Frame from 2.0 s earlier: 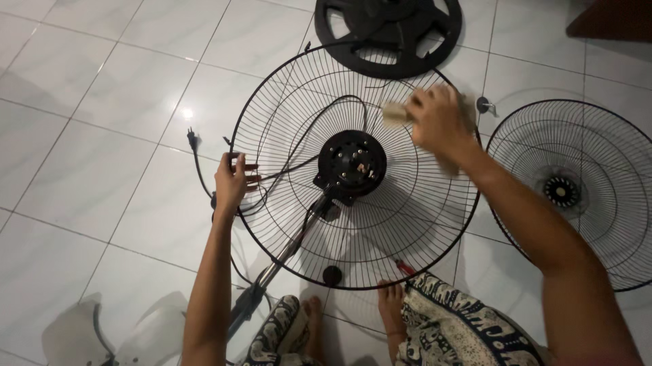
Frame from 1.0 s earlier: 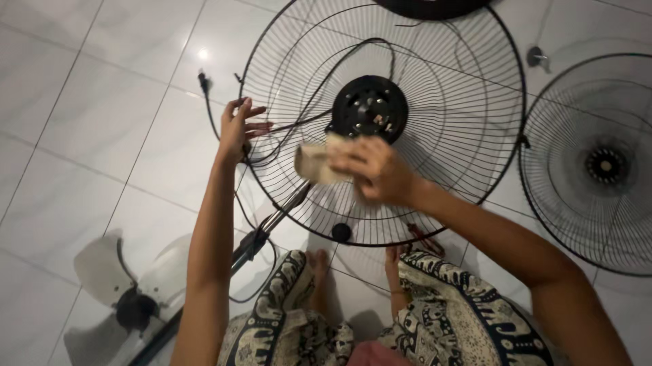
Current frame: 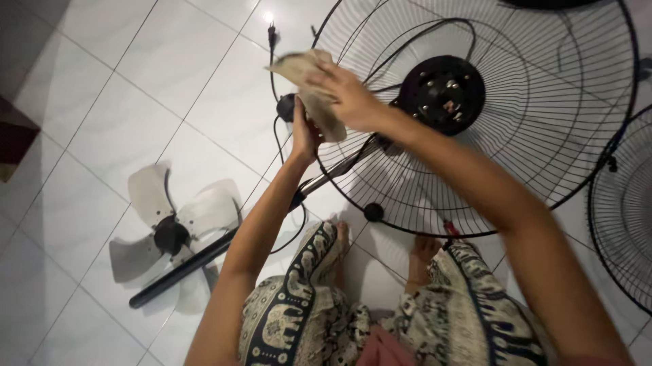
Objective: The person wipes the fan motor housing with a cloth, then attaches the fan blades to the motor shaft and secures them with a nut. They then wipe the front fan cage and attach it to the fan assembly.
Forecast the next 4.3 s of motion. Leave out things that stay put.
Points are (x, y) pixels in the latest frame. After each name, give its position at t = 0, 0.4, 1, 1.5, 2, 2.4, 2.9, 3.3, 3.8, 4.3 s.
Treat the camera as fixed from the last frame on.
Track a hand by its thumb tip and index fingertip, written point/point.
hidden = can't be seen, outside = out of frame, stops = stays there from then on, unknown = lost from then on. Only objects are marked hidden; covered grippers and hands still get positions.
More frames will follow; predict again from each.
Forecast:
beige cleaning cloth: (309, 86) (336, 158) (440, 182) (423, 174) (575, 131) (508, 52) (484, 75) (473, 47) (414, 109) (427, 79)
left hand: (297, 105)/(317, 104) (303, 102)/(315, 100) (314, 94)/(313, 94) (314, 101)/(314, 93) (318, 98)/(319, 91) stops
right hand: (337, 102)/(301, 69) (360, 186)/(333, 179) (426, 187)/(445, 154) (429, 209)/(415, 205) (588, 125)/(598, 122) (484, 78)/(499, 45) (499, 75)/(495, 64) (447, 74)/(449, 54) (419, 108)/(412, 99) (410, 98)/(411, 76)

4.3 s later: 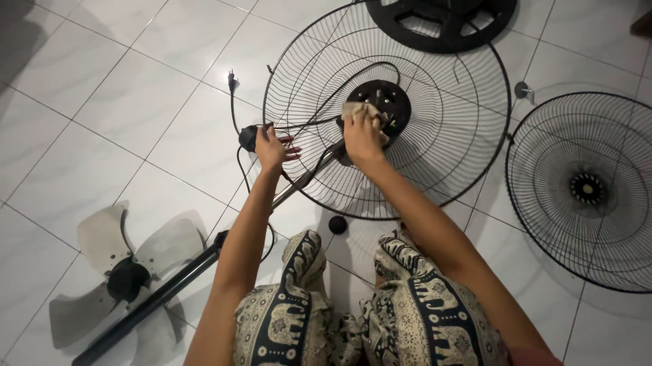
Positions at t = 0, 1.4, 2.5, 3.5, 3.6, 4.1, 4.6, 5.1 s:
beige cleaning cloth: (364, 114) (579, 213) (441, 229) stops
white four-blade fan propeller with black hub: (127, 281) (127, 281) (127, 281) (154, 273) (154, 272) (129, 254) (119, 194) (113, 185)
left hand: (271, 128)/(271, 125) (215, 128)/(230, 138) (202, 162)/(199, 151) (177, 281)/(136, 269) (177, 277)/(130, 270) (153, 259)/(128, 243) (136, 199)/(90, 193) (119, 196)/(63, 185)
right hand: (352, 130)/(352, 111) (532, 187)/(530, 186) (530, 160)/(519, 158) (267, 228)/(261, 222) (276, 224)/(269, 218) (317, 251)/(314, 250) (298, 226)/(294, 202) (253, 224)/(250, 201)

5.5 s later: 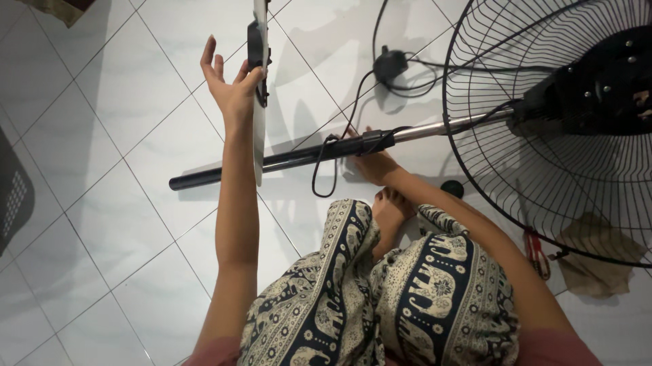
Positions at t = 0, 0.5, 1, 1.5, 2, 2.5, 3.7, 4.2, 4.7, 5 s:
white four-blade fan propeller with black hub: (259, 51) (258, 51) (277, 46) (289, 34) outside outside outside outside outside outside
left hand: (261, 74)/(210, 38) (265, 72)/(213, 36) (278, 71)/(232, 33) (294, 65)/(239, 19) (361, 1)/outside outside (524, 0)/outside outside outside outside
right hand: (349, 164)/(334, 146) (345, 167)/(333, 153) (412, 129)/(404, 114) (424, 136)/(421, 127) (444, 225)/(445, 213) outside outside outside outside outside

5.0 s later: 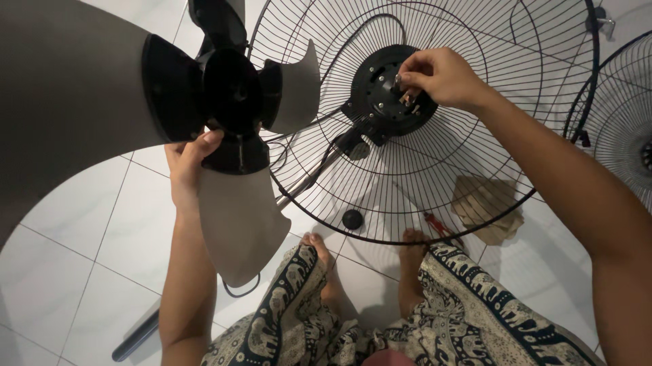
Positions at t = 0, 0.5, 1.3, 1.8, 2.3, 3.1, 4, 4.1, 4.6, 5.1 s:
white four-blade fan propeller with black hub: (232, 91) (239, 92) (265, 81) (259, 84) (239, 91) (239, 94) (248, 91) (248, 92) (247, 90) (244, 88)
left hand: (216, 136)/(217, 131) (219, 133)/(219, 123) (246, 135)/(244, 137) (239, 137)/(236, 140) (212, 138)/(213, 142) (221, 143)/(221, 141) (223, 139)/(218, 120) (223, 138)/(219, 122) (218, 138)/(213, 121) (217, 138)/(214, 108)
right hand: (404, 77)/(403, 79) (411, 85)/(407, 81) (391, 101)/(407, 95) (400, 94)/(403, 81) (410, 94)/(390, 87) (407, 103)/(388, 98) (391, 101)/(401, 91) (391, 102)/(401, 90) (394, 105)/(388, 91) (397, 94)/(392, 83)

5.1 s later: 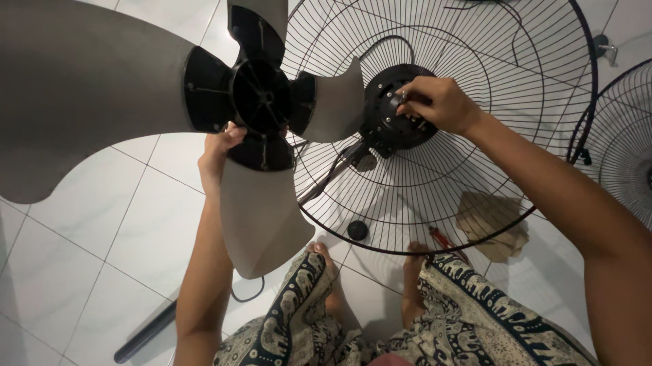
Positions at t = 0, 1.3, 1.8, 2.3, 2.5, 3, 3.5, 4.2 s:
white four-blade fan propeller with black hub: (261, 96) (258, 97) (266, 97) (260, 99) (264, 100) (275, 95) (293, 92) (288, 14)
left hand: (234, 140)/(232, 113) (233, 139)/(232, 123) (247, 138)/(245, 145) (234, 143)/(231, 126) (237, 144)/(233, 134) (253, 144)/(249, 146) (267, 126)/(267, 126) (265, 52)/(270, 43)
right hand: (402, 107)/(397, 96) (408, 95)/(410, 107) (404, 90)/(417, 107) (410, 95)/(412, 96) (405, 97)/(408, 99) (407, 93)/(411, 108) (408, 86)/(413, 111) (418, 66)/(419, 83)

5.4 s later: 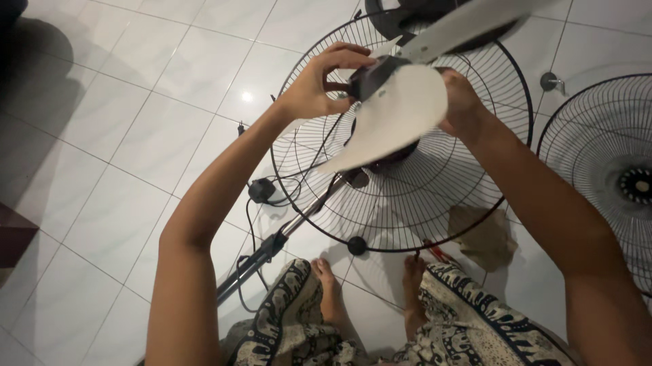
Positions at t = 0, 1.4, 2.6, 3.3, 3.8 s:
white four-blade fan propeller with black hub: (385, 81) (389, 80) (396, 100) stops
left hand: (350, 103)/(375, 64) (359, 101)/(378, 61) (375, 126)/(400, 94) (369, 119)/(398, 100) (368, 123)/(397, 104)
right hand: (420, 80)/(408, 82) (407, 83)/(403, 88) unknown

